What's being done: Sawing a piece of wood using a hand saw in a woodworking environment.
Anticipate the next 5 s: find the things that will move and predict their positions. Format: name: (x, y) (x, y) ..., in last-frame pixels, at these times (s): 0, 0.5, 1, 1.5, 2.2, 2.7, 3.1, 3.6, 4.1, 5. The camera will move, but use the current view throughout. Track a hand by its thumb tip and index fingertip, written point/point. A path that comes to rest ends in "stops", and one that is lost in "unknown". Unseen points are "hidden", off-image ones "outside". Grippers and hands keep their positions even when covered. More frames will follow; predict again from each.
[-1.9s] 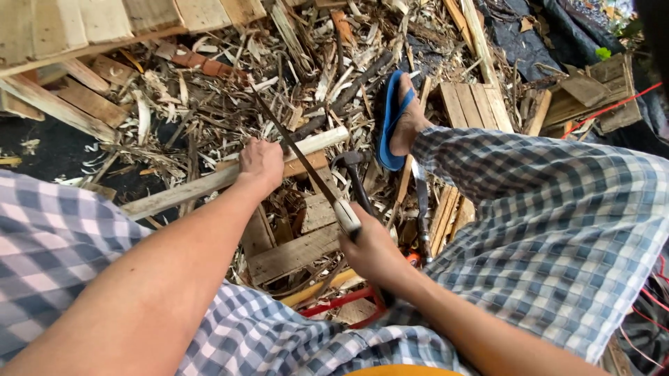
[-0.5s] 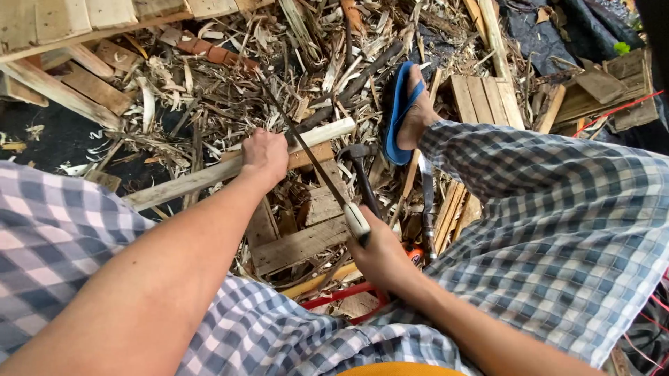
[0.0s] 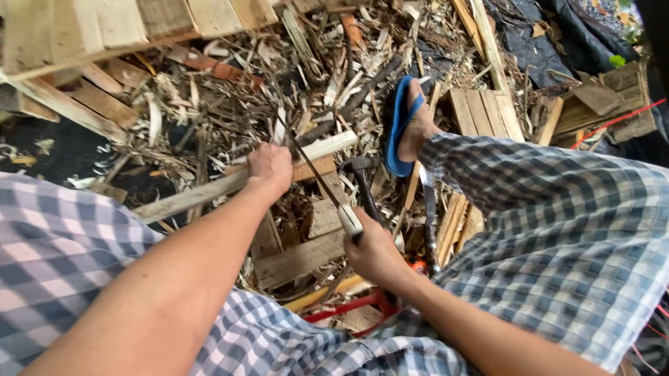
hand saw with black and white handle: (326, 188) (329, 185) (331, 183) (346, 178) (343, 180) (341, 180) (339, 178) (336, 183) (333, 193) (328, 189)
long pale wooden stick: (224, 186) (220, 182) (224, 178) (223, 187) (191, 191) (177, 185) (180, 183) (205, 182) (216, 185) (220, 188)
left hand: (277, 160)/(276, 167) (278, 162)/(276, 167) (277, 159)/(276, 164) (281, 166)/(275, 165) (200, 213)/(195, 184) (192, 190)/(194, 176) (187, 191)/(190, 176) (275, 172)/(273, 162) (270, 162)/(269, 166) (273, 167)/(271, 173)
right hand: (341, 241)/(334, 215) (348, 243)/(342, 219) (348, 242)/(343, 213) (360, 233)/(359, 201) (360, 241)/(357, 220) (362, 242)/(359, 221) (357, 238)/(353, 217) (351, 238)/(351, 218) (355, 249)/(350, 224) (349, 244)/(342, 219)

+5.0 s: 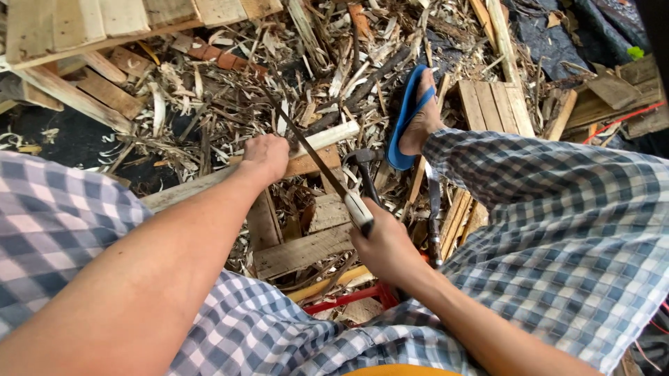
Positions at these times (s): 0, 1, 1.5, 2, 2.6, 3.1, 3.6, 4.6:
hand saw with black and white handle: (331, 178) (336, 184) (343, 193) (340, 191) (333, 174) (327, 166) (322, 161) (316, 156)
left hand: (277, 157)/(275, 164) (277, 157)/(277, 163) (280, 159)/(279, 165) (275, 159)/(280, 165) (285, 161)/(284, 168) stops
right hand: (353, 234)/(346, 209) (354, 237)/(350, 217) (358, 245)/(351, 223) (360, 245)/(355, 226) (349, 226)/(345, 202) (344, 220)/(345, 201) (340, 215)/(340, 196) (332, 207)/(331, 190)

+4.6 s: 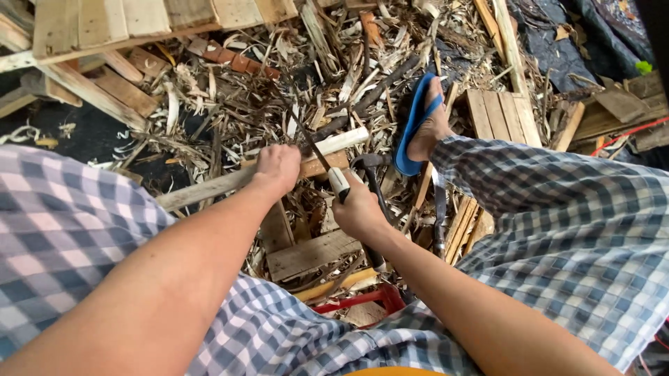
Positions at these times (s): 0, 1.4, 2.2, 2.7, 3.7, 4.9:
hand saw with black and white handle: (319, 156) (340, 194) (343, 184) (342, 184) (335, 187) (312, 163)
long pale wooden stick: (236, 181) (218, 173) (223, 174) (218, 179) (222, 182) (225, 180)
left hand: (291, 164)/(288, 164) (280, 167)/(280, 154) (278, 144)/(277, 136) (276, 162)/(274, 163) (272, 161)/(276, 166) (278, 166)/(277, 170)
right hand: (333, 206)/(333, 190) (359, 248)/(352, 223) (360, 240)/(352, 219) (361, 241)/(356, 219) (359, 245)/(350, 223) (328, 218)/(328, 201)

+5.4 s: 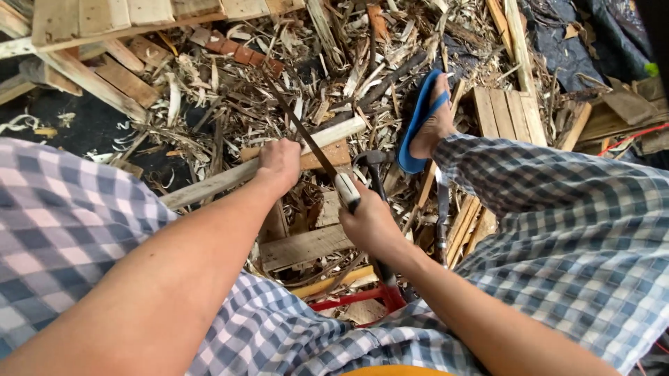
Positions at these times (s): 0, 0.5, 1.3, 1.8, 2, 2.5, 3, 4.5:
hand saw with black and white handle: (324, 161) (350, 186) (343, 189) (344, 197) (319, 158) (317, 154) (316, 148) (351, 174)
long pale wooden stick: (236, 175) (229, 180) (231, 177) (226, 175) (233, 177) (235, 177) (238, 174) (220, 169)
left hand: (286, 161)/(287, 163) (284, 160)/(282, 163) (286, 160)/(285, 165) (279, 157)/(282, 164) (288, 161)/(285, 165) (289, 162)/(286, 166) (290, 160)/(288, 164) (268, 136)/(272, 129)
right hand: (338, 214)/(335, 194) (372, 243)/(366, 221) (364, 245)/(359, 218) (366, 249)/(361, 228) (341, 210)/(338, 190) (333, 205)/(332, 185) (329, 200)/(331, 179) (369, 230)/(366, 224)

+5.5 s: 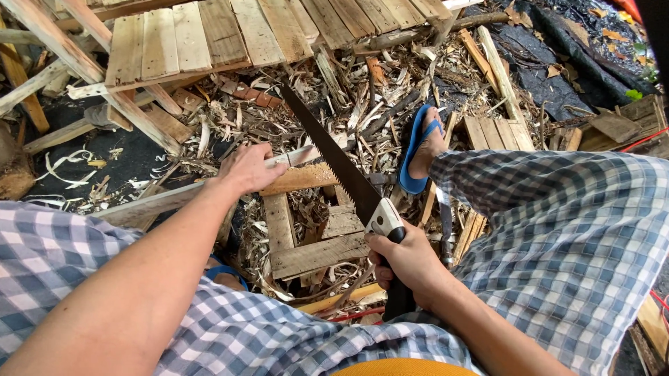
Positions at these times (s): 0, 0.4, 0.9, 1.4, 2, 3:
hand saw with black and white handle: (356, 185) (355, 186) (355, 188) (358, 186) (345, 202) (345, 205)
long pale wooden stick: (214, 189) (210, 188) (214, 191) (227, 189) (241, 202) (248, 206)
left hand: (278, 167)/(271, 168) (285, 171)/(272, 166) (284, 180)/(280, 168) (298, 178)/(301, 165) (291, 184)/(296, 175) (296, 192)/(291, 172)
right hand: (372, 240)/(373, 240) (371, 241)/(373, 239) (370, 239)/(372, 239) (376, 237)/(373, 223) (360, 253)/(357, 234) (363, 254)/(358, 228)

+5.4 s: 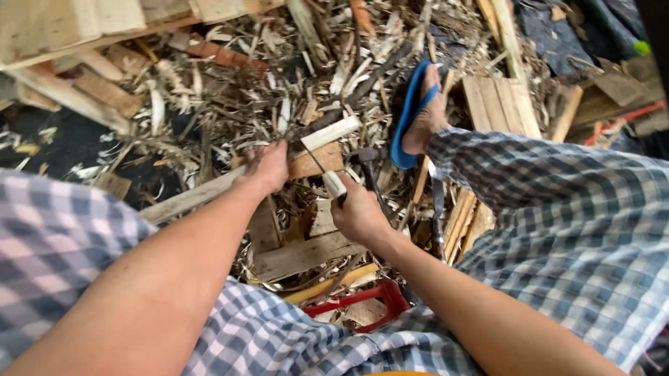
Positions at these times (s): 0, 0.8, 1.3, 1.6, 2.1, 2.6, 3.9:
hand saw with black and white handle: (315, 160) (341, 182) (334, 183) (333, 186) (333, 189) (335, 196) (335, 183)
left hand: (278, 171)/(280, 154) (262, 149)/(248, 152) (281, 172)/(281, 156) (270, 173)/(268, 161) (276, 169)/(274, 152) (275, 170)/(273, 155) (278, 158)/(276, 149)
right hand: (330, 212)/(330, 191) (355, 230)/(351, 211) (348, 235)/(345, 215) (346, 234)/(342, 216) (348, 235)/(344, 212) (353, 242)/(346, 223) (358, 240)/(351, 220)

